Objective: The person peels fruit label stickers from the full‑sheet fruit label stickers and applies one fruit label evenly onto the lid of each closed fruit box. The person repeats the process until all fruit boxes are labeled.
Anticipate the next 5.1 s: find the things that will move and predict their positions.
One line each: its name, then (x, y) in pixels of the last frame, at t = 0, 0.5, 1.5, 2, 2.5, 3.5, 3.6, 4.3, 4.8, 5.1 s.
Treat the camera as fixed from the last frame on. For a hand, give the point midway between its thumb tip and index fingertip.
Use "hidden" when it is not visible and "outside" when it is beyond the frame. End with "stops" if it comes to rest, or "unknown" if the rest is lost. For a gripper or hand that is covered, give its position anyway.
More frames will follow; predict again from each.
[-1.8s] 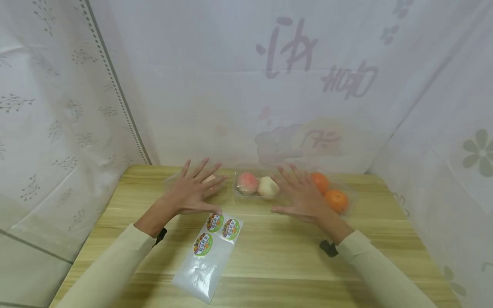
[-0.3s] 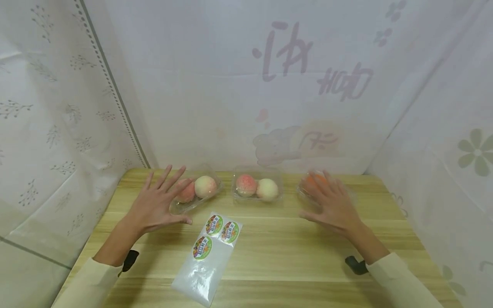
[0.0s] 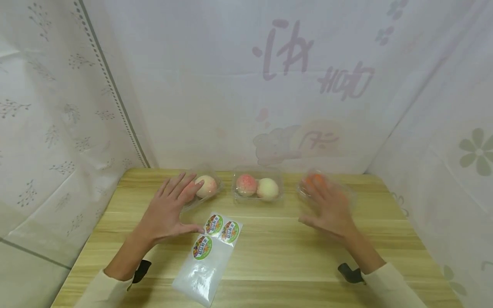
clear plastic box of two peaches: (257, 186) (257, 186) (257, 186) (257, 185) (257, 185) (258, 186) (259, 187) (262, 194) (263, 200) (264, 202)
left hand: (212, 206) (232, 205) (241, 191) (243, 191) (244, 192) (245, 194) (245, 195) (247, 204) (248, 210) (249, 213)
right hand: (310, 199) (303, 199) (291, 189) (292, 190) (291, 191) (292, 194) (292, 194) (296, 203) (298, 209) (300, 212)

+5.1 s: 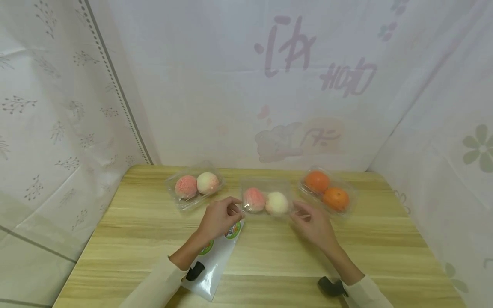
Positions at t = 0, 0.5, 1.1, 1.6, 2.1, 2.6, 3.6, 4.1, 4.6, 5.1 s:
clear plastic box of two peaches: (266, 199) (267, 207) stops
white fruit label backing sheet: (212, 257) (212, 257) (212, 257) (212, 257) (212, 257) (212, 257) (208, 252) (207, 251) stops
left hand: (251, 210) (251, 218) (252, 224) (249, 224) (224, 225) (217, 234) (217, 235) (218, 236) (216, 236) (219, 232)
right hand: (301, 210) (303, 217) (304, 224) stops

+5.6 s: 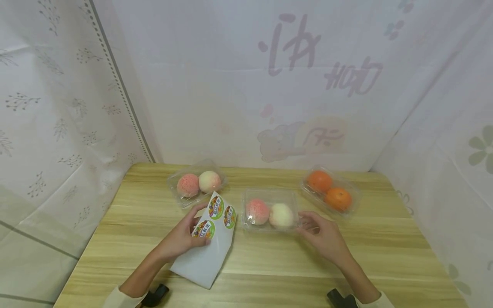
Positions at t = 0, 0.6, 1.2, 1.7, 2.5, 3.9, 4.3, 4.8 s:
white fruit label backing sheet: (208, 244) (227, 246) (246, 248) (253, 247) (255, 247) (263, 243) stops
oval colorful fruit label sticker: (216, 207) (229, 207) (248, 210) (254, 210) (256, 212) stops
left hand: (219, 223) (231, 225) (251, 227) (258, 228) (261, 225) (267, 218) stops
right hand: (307, 223) (308, 215) (283, 210) (270, 205) stops

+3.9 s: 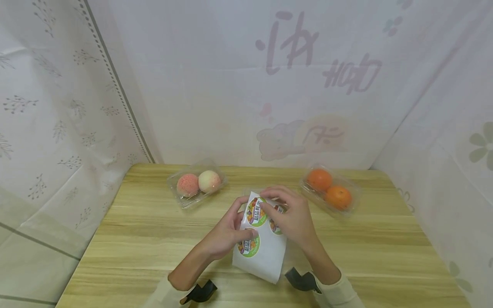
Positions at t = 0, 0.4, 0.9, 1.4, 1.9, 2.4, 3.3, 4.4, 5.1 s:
white fruit label backing sheet: (261, 242) (261, 241) (261, 243) (260, 241) (259, 241) (257, 238) (257, 238) (251, 235) (248, 233)
left hand: (266, 217) (266, 217) (266, 218) (266, 217) (263, 213) (263, 215) (264, 217) (258, 216) (255, 215)

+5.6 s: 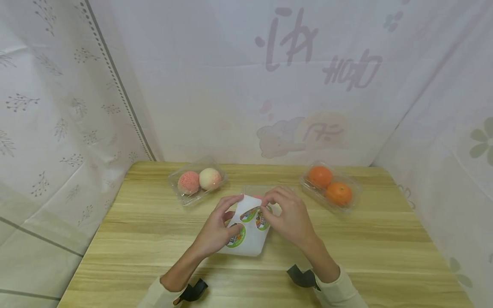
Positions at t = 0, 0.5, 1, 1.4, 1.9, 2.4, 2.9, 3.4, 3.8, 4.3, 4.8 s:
white fruit label backing sheet: (246, 228) (243, 228) (230, 229) (214, 231) (192, 234) (169, 228) (162, 221) stops
oval colorful fruit label sticker: (250, 214) (250, 212) (254, 206) (257, 206) (256, 207) (258, 206) (260, 205) (266, 201) (270, 197) (271, 194) (269, 193)
left hand: (252, 213) (247, 213) (231, 211) (212, 216) (184, 221) (158, 218) (149, 212) (149, 212) (159, 202) (209, 196) (252, 195)
right hand: (272, 207) (272, 208) (276, 208) (278, 209) (278, 210) (280, 209) (281, 209) (288, 206) (293, 202) (292, 200) (290, 199)

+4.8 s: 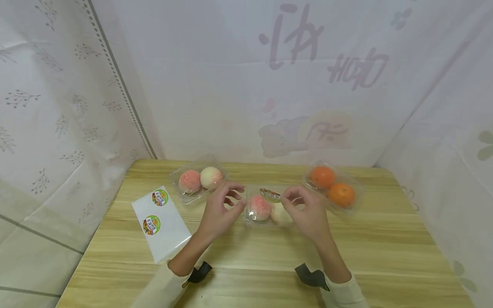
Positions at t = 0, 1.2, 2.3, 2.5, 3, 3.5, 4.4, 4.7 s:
left hand: (253, 195) (268, 196) (273, 198) (273, 198) (274, 201) stops

